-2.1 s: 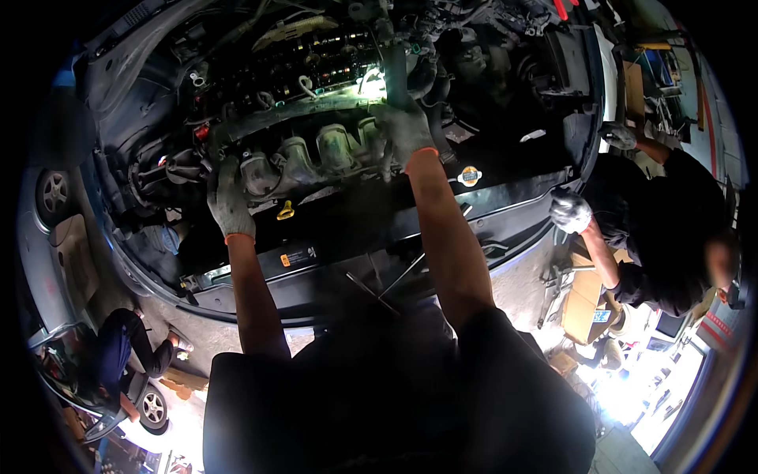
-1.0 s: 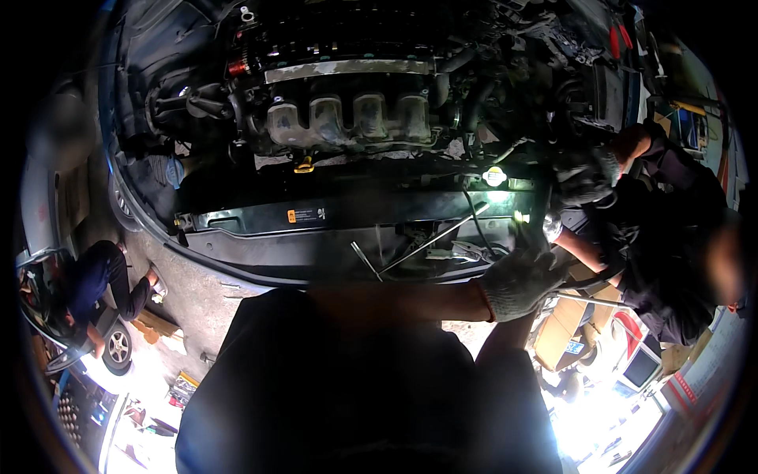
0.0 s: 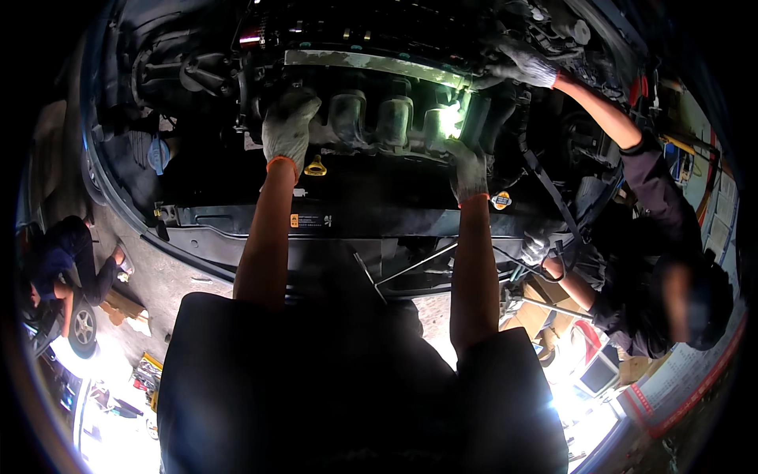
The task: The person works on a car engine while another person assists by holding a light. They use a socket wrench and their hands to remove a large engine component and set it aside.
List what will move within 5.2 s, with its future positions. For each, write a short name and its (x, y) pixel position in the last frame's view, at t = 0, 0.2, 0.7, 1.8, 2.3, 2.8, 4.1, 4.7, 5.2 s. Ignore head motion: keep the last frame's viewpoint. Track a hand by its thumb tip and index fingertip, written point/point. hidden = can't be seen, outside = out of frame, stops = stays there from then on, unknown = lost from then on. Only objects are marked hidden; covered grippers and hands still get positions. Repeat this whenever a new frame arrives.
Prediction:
black handheld LED work light: (474, 121) (480, 121) (471, 123) (490, 147) (504, 174) (505, 155) (499, 149) (495, 145) (493, 145)
left hand: (315, 104)/(311, 98) (315, 107)/(312, 98) (312, 110)/(306, 101) (275, 136)/(271, 127) (487, 102)/(480, 74) (451, 146)/(449, 126) (444, 151)/(465, 141) stops
right hand: (449, 143)/(448, 133) (458, 144)/(454, 136) (453, 149)/(445, 144) (475, 164)/(478, 158) (487, 191)/(498, 180) (491, 167)/(499, 161) (486, 164)/(493, 160) (481, 161)/(491, 161) (481, 159)/(491, 160)

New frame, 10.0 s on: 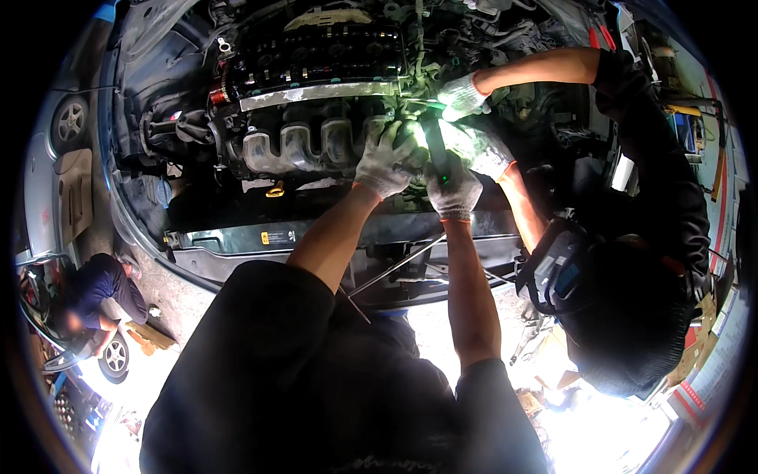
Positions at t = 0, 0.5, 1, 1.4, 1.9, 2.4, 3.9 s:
black handheld LED work light: (436, 147) (444, 133) (434, 136) (431, 134) (426, 140) (434, 132) (434, 125)
left hand: (414, 163)/(420, 152) (407, 151)/(414, 136) (399, 122)/(400, 119) (261, 149)/(259, 134) (274, 145)/(266, 141) (279, 149)/(271, 143) (277, 137)/(273, 132)
right hand: (426, 164)/(442, 157) (418, 152)/(432, 141) (406, 146)/(414, 146) (403, 149)/(415, 147) (397, 153)/(408, 150) (405, 150)/(415, 146) (408, 143)/(414, 146)

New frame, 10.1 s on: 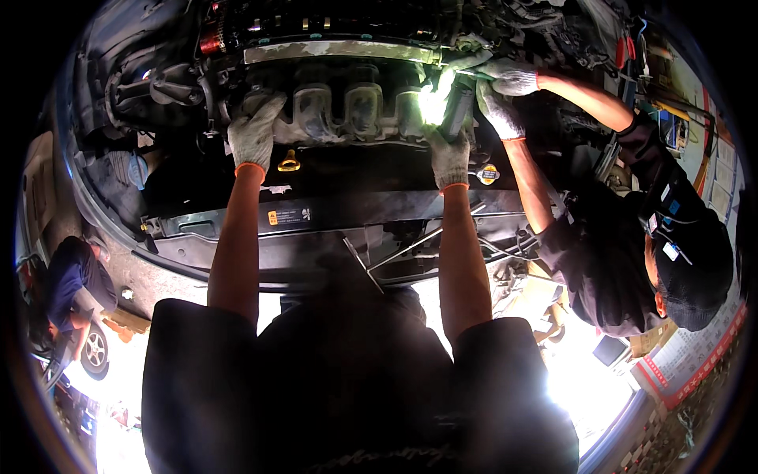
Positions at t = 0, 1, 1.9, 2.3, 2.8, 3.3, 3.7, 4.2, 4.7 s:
black handheld LED work light: (457, 111) (453, 107) (473, 107) (463, 107) stops
left hand: (280, 102)/(276, 97) (275, 100)/(273, 94) (297, 93)/(291, 90) (285, 100)/(280, 94) (279, 103)/(276, 96) (280, 101)/(274, 99) (277, 103)/(272, 95) stops
right hand: (426, 128)/(432, 124) (423, 127)/(433, 121) (444, 123)/(453, 106) (435, 127)/(441, 119) (433, 123)/(440, 116) (432, 128)/(438, 119) (432, 121)/(435, 117) (433, 126)/(437, 120) (433, 127)/(439, 117)

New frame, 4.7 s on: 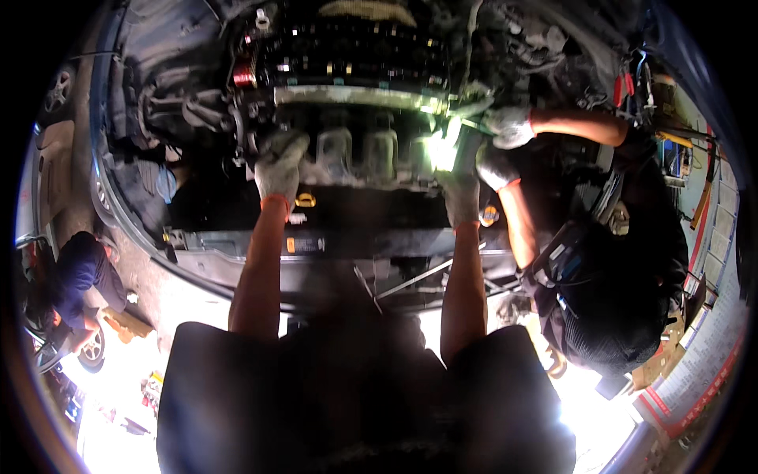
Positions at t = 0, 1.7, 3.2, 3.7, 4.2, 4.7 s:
black handheld LED work light: (467, 152) (471, 153) (470, 163) (473, 166) (474, 167) (474, 172)
left hand: (303, 145)/(299, 138) (311, 156)/(300, 145) (307, 162)/(301, 160) (307, 166)/(297, 164) (307, 173)/(301, 166) (308, 176)/(301, 170)
right hand: (439, 172)/(445, 163) (445, 178)/(449, 168) (444, 172)/(441, 167) (445, 175)/(441, 171) (447, 177)/(443, 179) (444, 182)/(441, 183)

